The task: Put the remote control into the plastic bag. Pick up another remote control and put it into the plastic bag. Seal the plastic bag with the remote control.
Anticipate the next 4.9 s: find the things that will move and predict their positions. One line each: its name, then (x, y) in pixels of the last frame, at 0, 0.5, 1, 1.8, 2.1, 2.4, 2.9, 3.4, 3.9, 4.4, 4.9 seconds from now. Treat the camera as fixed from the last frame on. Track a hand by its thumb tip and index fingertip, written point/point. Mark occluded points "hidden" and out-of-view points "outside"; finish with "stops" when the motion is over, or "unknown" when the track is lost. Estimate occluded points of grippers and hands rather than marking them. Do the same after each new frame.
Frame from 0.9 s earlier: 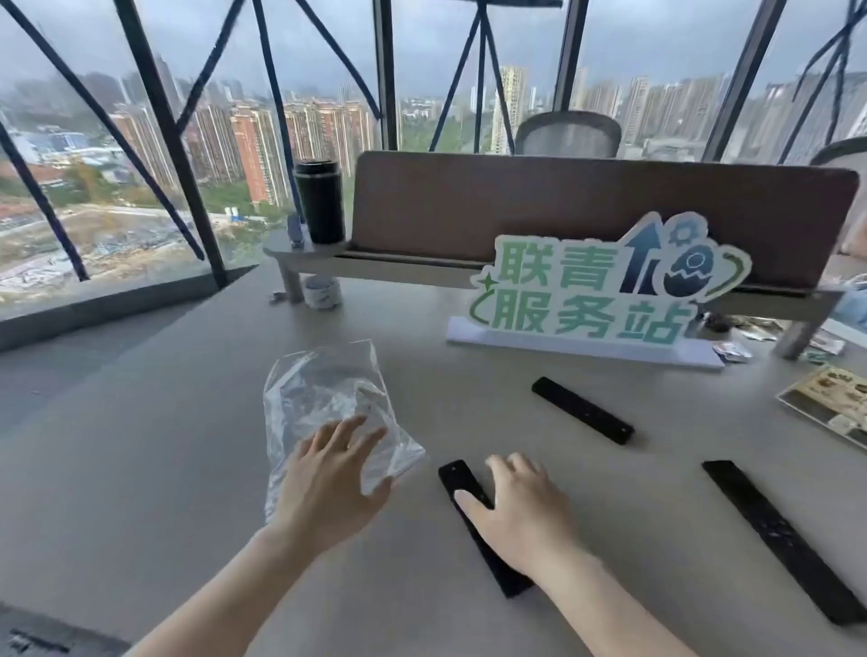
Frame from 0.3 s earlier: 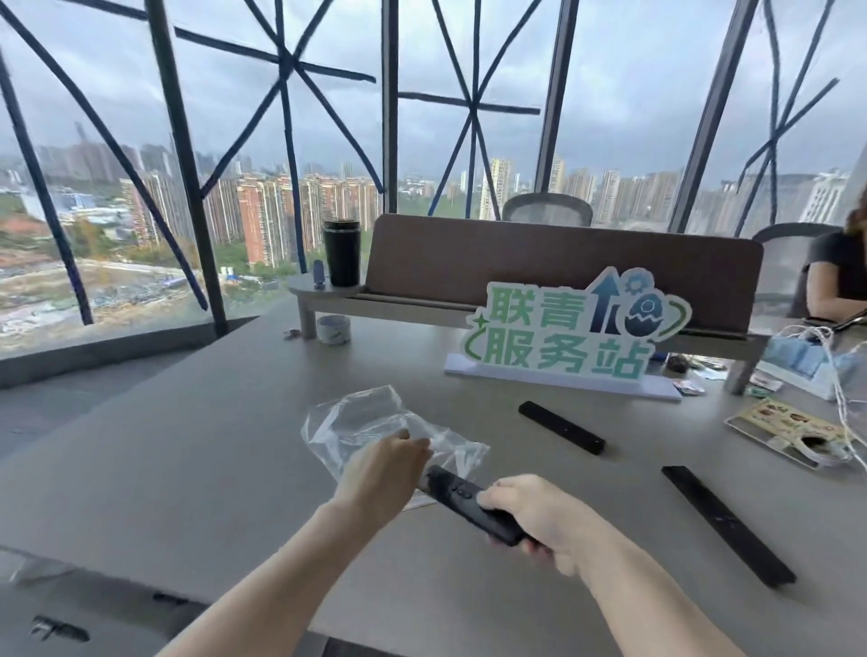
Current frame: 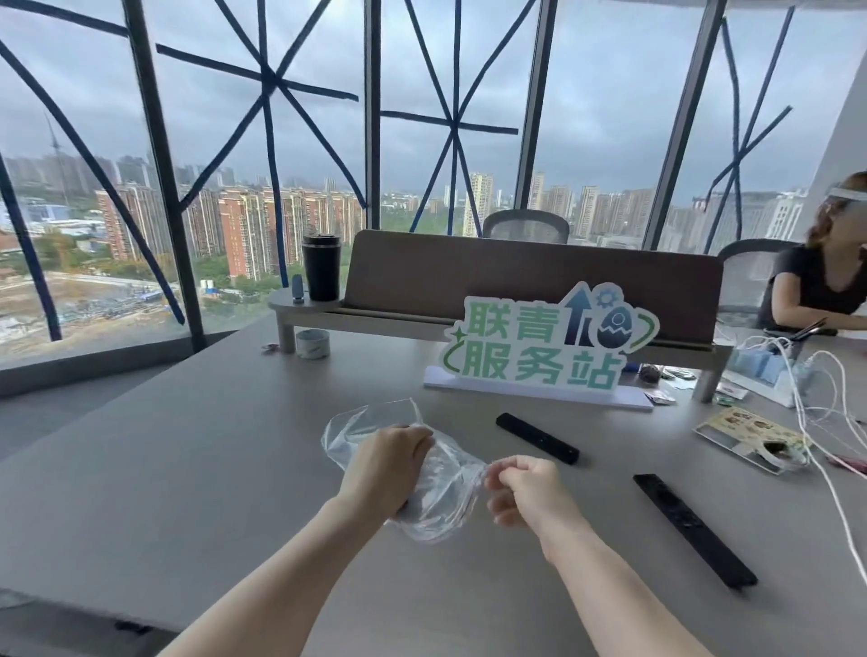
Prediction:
clear plastic zip bag: (413, 467) (419, 465) (455, 441) (498, 489) (501, 494) (523, 487) (536, 504) (538, 502) (597, 431) (650, 498) (668, 505)
black remote control: (439, 495) (431, 451) (431, 451) hidden hidden hidden hidden hidden hidden hidden hidden
black remote control: (538, 439) (539, 436) (610, 450) hidden hidden hidden hidden hidden hidden hidden hidden
long black remote control: (694, 530) (694, 530) (695, 530) (696, 530) (698, 526) (650, 516) (569, 525) (566, 526) (555, 481) (598, 555) (614, 560)
left hand: (428, 435)/(428, 445) (434, 443)/(442, 440) (496, 384)/(495, 402) (567, 477)/(563, 491) (560, 473)/(551, 497) (613, 435)/(597, 458) (603, 451)/(600, 460) (547, 526)/(564, 492) (536, 330)/(539, 322) (538, 367)/(542, 369) (634, 364)/(641, 363)
right hand: (509, 480)/(488, 478) (556, 445)/(571, 440) (626, 456)/(623, 478) (715, 535)/(739, 556) (724, 535)/(734, 565) (692, 521)/(717, 554) (636, 507)/(620, 517) (644, 486)/(632, 497) (695, 356)/(691, 353) (754, 377)/(743, 394) (661, 361)/(666, 378)

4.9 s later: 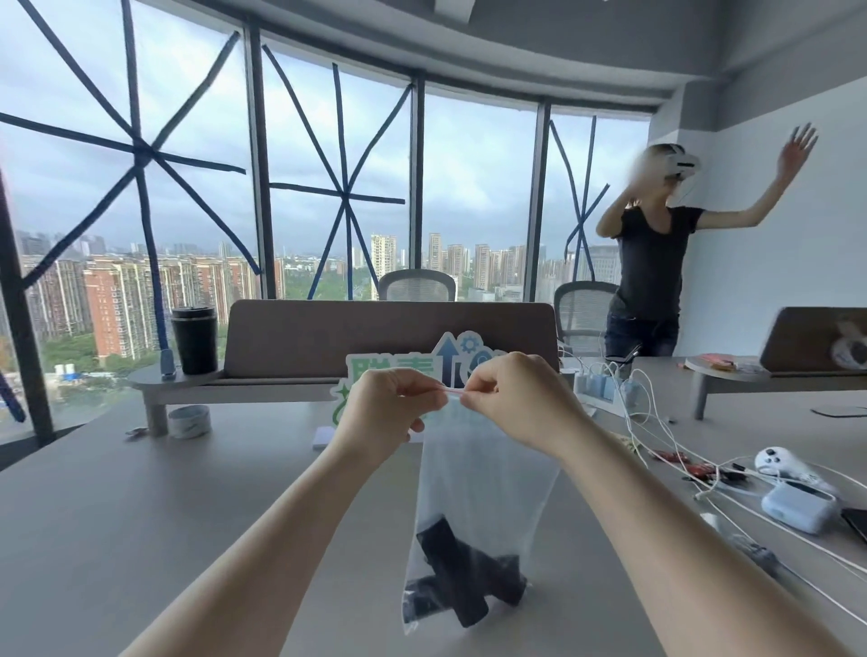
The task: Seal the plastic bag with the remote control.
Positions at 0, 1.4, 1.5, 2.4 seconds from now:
clear plastic zip bag: (474, 508) (427, 484) (412, 479) (302, 482)
long black remote control: (452, 570) (378, 544) (363, 539) (261, 548)
left hand: (444, 397)/(446, 396) (376, 365)/(380, 372) (358, 363)/(363, 368) (232, 376)/(240, 379)
right hand: (461, 392)/(467, 405) (474, 384)/(476, 395) (480, 386)/(481, 396) (371, 370)/(395, 384)

